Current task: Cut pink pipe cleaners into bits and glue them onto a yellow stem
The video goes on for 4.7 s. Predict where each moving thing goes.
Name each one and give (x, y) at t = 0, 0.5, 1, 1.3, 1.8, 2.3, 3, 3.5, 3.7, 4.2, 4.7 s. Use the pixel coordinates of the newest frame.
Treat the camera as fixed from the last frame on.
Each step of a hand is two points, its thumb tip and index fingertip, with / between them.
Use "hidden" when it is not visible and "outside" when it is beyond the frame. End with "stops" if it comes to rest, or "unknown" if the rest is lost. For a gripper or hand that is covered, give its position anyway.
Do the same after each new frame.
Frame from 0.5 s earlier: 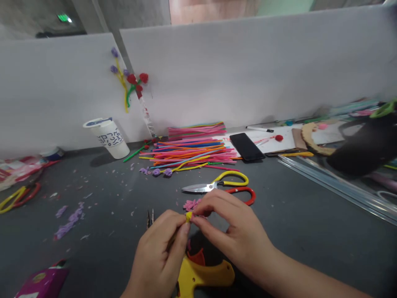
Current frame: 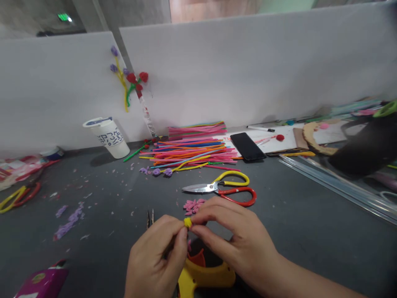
yellow pipe cleaner stem: (187, 223) (186, 221) (189, 223) (188, 225) (189, 227) (185, 223) (190, 230) (189, 226) (190, 228) (194, 231) (194, 229)
left hand: (186, 230)/(196, 240) (188, 225)/(192, 242) (196, 228)/(194, 227) (194, 230)/(193, 225) (195, 231)/(193, 232) (190, 228)/(189, 228) (193, 237)/(195, 237) (190, 233)/(196, 229) (188, 230)/(194, 226) (190, 235)/(199, 229) (189, 232)/(198, 232)
right hand: (194, 227)/(191, 228) (197, 228)/(191, 225) (201, 231)/(193, 225) (199, 233)/(191, 229) (205, 227)/(204, 229) (206, 219)/(207, 229) (198, 230)/(193, 230) (203, 231)/(201, 225) (205, 222)/(200, 224) (202, 232)/(202, 231) (201, 230)/(202, 234)

